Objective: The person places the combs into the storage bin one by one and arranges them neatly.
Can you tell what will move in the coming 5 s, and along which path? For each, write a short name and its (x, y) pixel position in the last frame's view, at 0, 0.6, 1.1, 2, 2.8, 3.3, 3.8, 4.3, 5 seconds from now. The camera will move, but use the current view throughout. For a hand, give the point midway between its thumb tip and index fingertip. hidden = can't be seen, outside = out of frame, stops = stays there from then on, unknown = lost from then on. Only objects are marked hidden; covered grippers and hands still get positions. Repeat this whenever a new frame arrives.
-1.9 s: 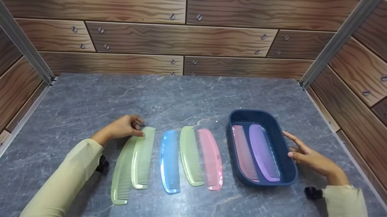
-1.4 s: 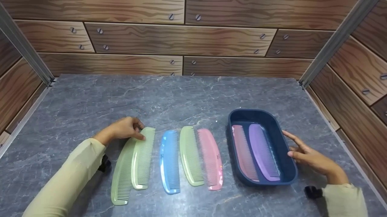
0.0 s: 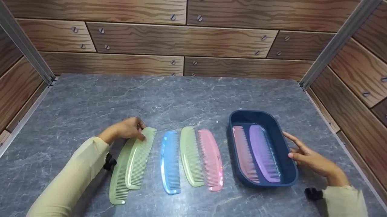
light green comb: (139, 158) (141, 158) (140, 159) (146, 146) (169, 131) (184, 129) (203, 129) (228, 124) (255, 133)
left hand: (152, 138) (155, 138) (155, 138) (159, 121) (175, 107) (186, 104) (204, 104) (227, 99) (252, 108)

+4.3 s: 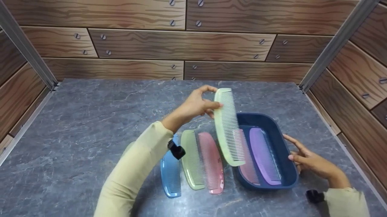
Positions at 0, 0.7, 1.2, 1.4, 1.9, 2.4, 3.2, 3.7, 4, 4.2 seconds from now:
light green comb: (227, 127) (255, 135) (253, 141) (252, 143) (249, 148) (248, 148) (246, 154) stops
left hand: (226, 102) (251, 111) (251, 119) (251, 121) (250, 127) (249, 127) (242, 125) (241, 125) (236, 124) (233, 123)

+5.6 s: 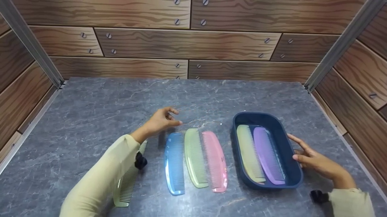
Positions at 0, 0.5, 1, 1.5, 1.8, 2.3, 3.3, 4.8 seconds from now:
light green comb: (129, 178) (129, 178) (129, 178) (129, 178) (129, 178) (127, 173) (127, 173) (134, 169)
left hand: (186, 122) (172, 126) (160, 132) (151, 139) (148, 142) (144, 145) (146, 149) (152, 142)

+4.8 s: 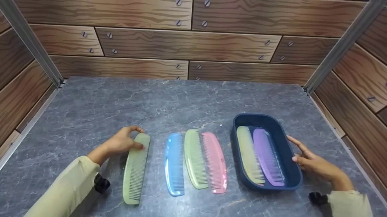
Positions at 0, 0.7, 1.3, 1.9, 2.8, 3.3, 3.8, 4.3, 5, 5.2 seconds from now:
light green comb: (135, 169) (158, 152) (184, 141) (208, 136) (238, 136) (251, 139) (260, 143) (272, 149) stops
left hand: (152, 143) (173, 126) (196, 115) (213, 111) (237, 112) (249, 116) (258, 121) (271, 127) (269, 130) (268, 130)

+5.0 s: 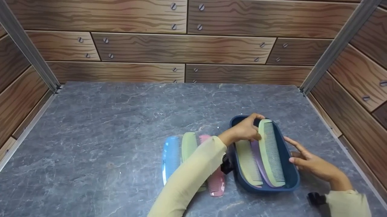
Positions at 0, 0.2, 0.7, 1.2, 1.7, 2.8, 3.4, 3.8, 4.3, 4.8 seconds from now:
left hand: (266, 132) (265, 132) (265, 132) (265, 133) (267, 137) (263, 160) (255, 165) stops

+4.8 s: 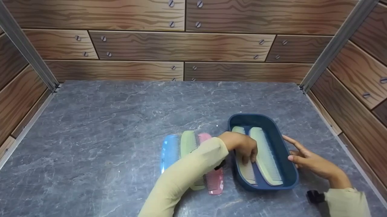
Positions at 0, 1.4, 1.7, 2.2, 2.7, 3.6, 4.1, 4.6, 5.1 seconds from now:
blue comb: (170, 156) (170, 156) (170, 156) (170, 156) (170, 156) (161, 167) stops
left hand: (252, 164) (232, 143) (217, 141) (195, 136) (181, 136) (176, 144) (176, 144) stops

